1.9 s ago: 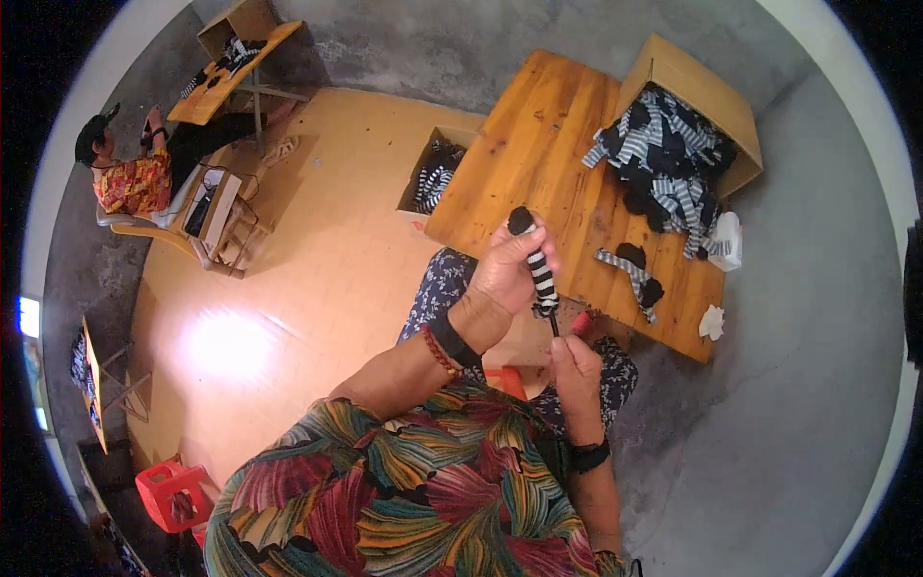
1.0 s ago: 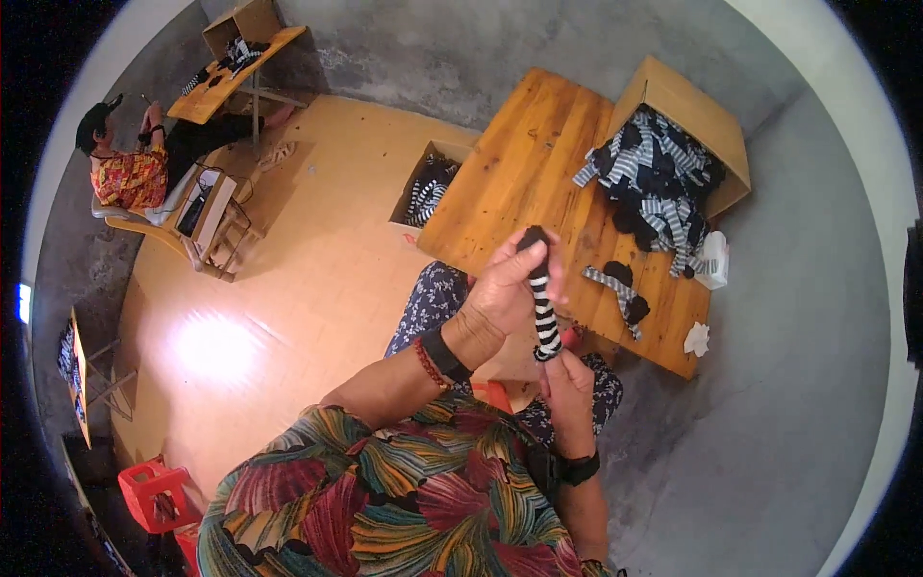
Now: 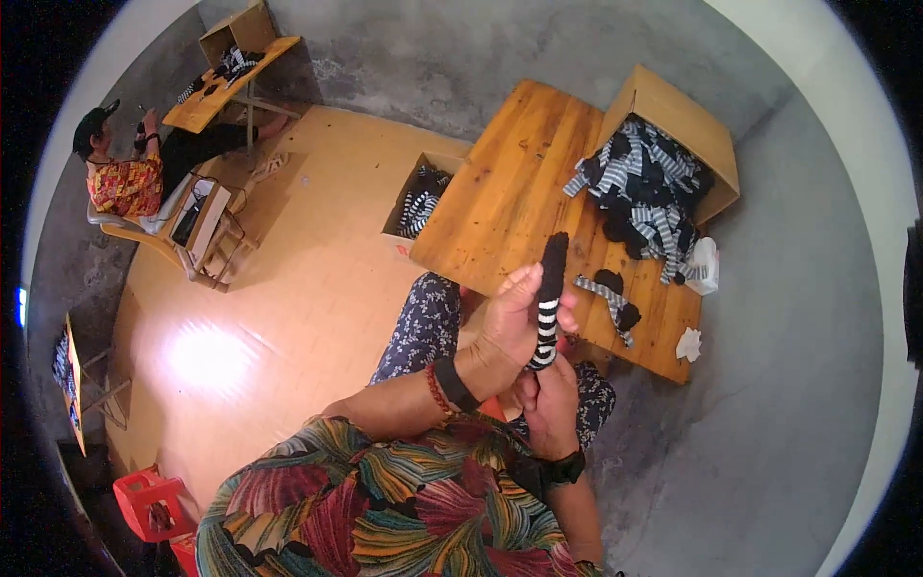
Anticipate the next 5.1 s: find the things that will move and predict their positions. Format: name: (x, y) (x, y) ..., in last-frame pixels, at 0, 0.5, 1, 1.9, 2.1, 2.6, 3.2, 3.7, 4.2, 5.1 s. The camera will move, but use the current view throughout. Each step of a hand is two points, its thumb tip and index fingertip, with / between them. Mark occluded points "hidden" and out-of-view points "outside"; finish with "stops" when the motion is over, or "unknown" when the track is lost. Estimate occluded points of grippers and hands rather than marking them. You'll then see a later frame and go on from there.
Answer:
black and white striped fabric piece: (549, 300) (537, 305) (546, 319) (545, 315) (545, 309) (540, 314) (538, 314) (538, 305) (544, 308) (533, 309)
left hand: (527, 264)/(549, 275) (537, 248)/(559, 259) (551, 271)/(568, 296) (547, 274)/(561, 295) (546, 273)/(558, 285) (550, 254)/(552, 244) (541, 247)/(566, 266) (528, 236)/(549, 255) (546, 255)/(552, 257) (512, 247)/(542, 261)

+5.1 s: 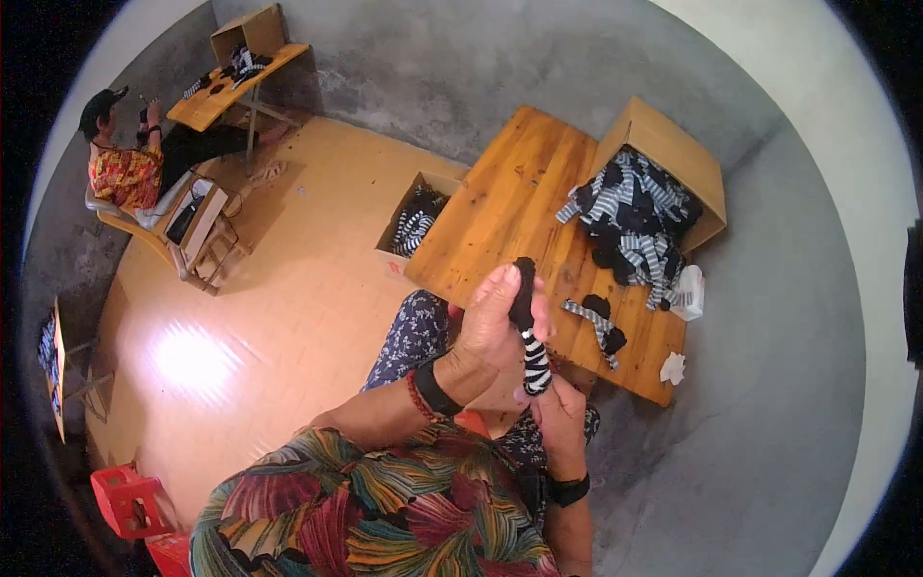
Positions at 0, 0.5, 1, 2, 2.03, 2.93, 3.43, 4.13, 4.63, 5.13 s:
black and white striped fabric piece: (526, 327) (534, 334) (527, 327) (544, 323) (547, 323) (547, 328) (541, 332) (554, 323) (537, 320) (550, 330)
left hand: (509, 268)/(536, 283) (540, 305)/(551, 311) (531, 270)/(544, 265) (548, 312)/(562, 276) (545, 302)/(560, 267) (549, 274)/(566, 275) (541, 278)/(558, 295) (540, 259)/(552, 273) (539, 278)/(553, 285) (538, 261)/(554, 276)
right hand: (538, 380)/(529, 395) (532, 377)/(522, 397) (543, 388)/(529, 397) (537, 371)/(527, 386) (540, 372)/(530, 386) (549, 375)/(538, 391) (533, 375)/(523, 388) (557, 376)/(550, 390) (536, 365)/(524, 378) (549, 377)/(539, 387)

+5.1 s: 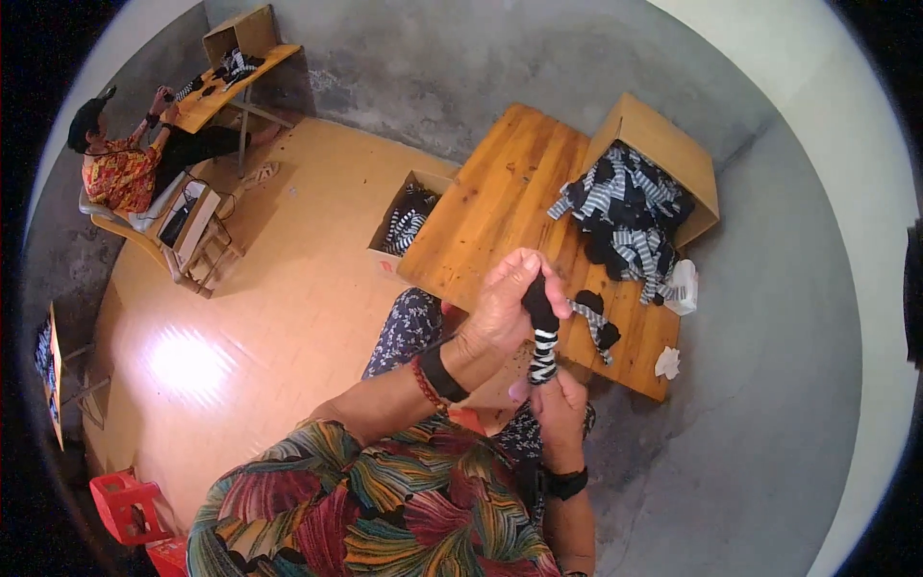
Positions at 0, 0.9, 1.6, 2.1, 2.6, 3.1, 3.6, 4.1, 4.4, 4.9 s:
black and white striped fabric piece: (544, 325) (538, 328) (519, 319) (529, 319) (527, 316) (542, 337) (532, 366) (537, 357) (545, 351) (546, 360)
left hand: (531, 256)/(547, 271) (540, 275)/(546, 278) (499, 253)/(520, 268) (503, 252)/(530, 263) (533, 273)/(540, 291) (535, 294)/(531, 302) (534, 348)/(542, 349) (527, 349)/(535, 341) (535, 348)/(542, 334) (560, 346)/(568, 335)
right hand: (544, 373)/(534, 383) (544, 373)/(534, 384) (523, 369)/(515, 383) (527, 368)/(519, 388) (524, 365)/(516, 380) (578, 383)/(581, 404) (555, 397)/(557, 418) (553, 397)/(553, 416) (567, 396)/(569, 410) (529, 392)/(528, 426)

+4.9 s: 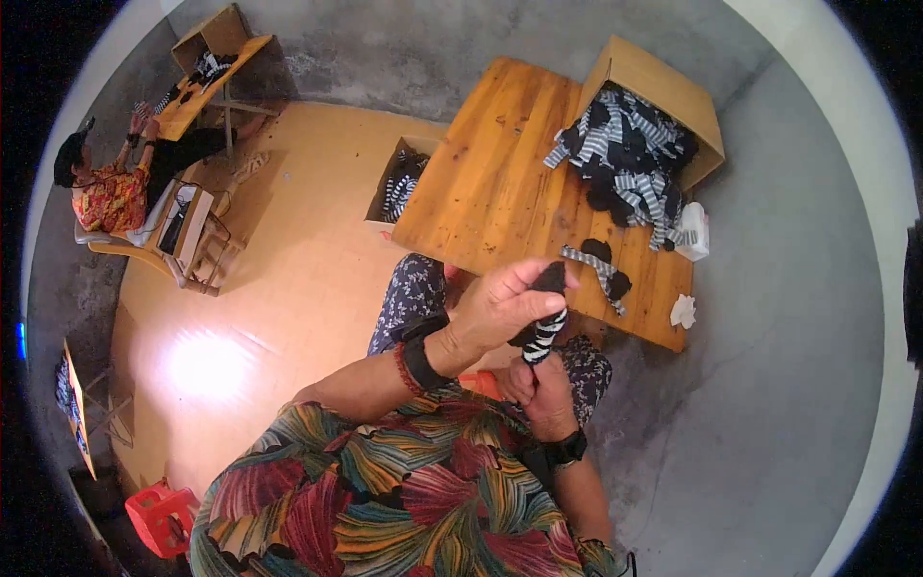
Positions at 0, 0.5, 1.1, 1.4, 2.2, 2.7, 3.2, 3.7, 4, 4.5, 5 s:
black and white striped fabric piece: (547, 316) (551, 298) (555, 303) (558, 307) (543, 290) (551, 285) (555, 293) (555, 308) (547, 288) (545, 299) (526, 289)
left hand: (560, 300)/(568, 287) (554, 281)/(561, 289) (562, 285)/(574, 303) (561, 286)/(568, 295) (532, 283)/(540, 266) (544, 256)/(545, 259) (554, 258)/(561, 269) (563, 293)/(571, 297) (548, 260)/(551, 259) (555, 269)/(548, 282) (535, 254)/(545, 263)
right hand: (535, 351)/(537, 388) (584, 347)/(591, 367) (581, 346)/(574, 354) (596, 346)/(612, 367) (549, 348)/(549, 378) (563, 343)/(561, 368) (574, 347)/(573, 365) (543, 344)/(539, 375) (556, 342)/(548, 365) (558, 343)/(553, 364) (534, 338)/(532, 371)

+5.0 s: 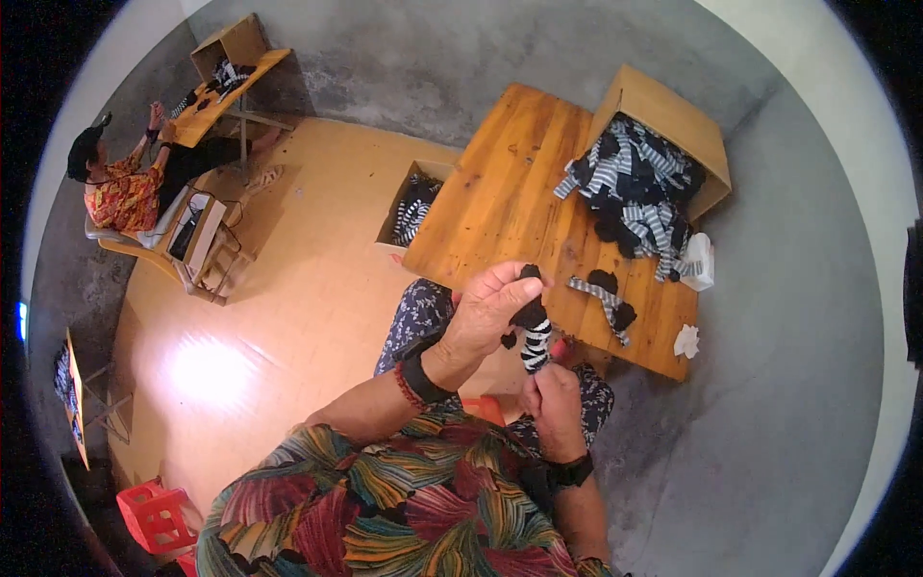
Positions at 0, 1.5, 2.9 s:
black and white striped fabric piece: (532, 320) (532, 318) (507, 296)
left hand: (543, 287)/(551, 295) (532, 280)/(547, 288) (502, 254)/(498, 272)
right hand: (538, 366)/(535, 398) (542, 363)/(537, 388) (577, 382)/(589, 399)

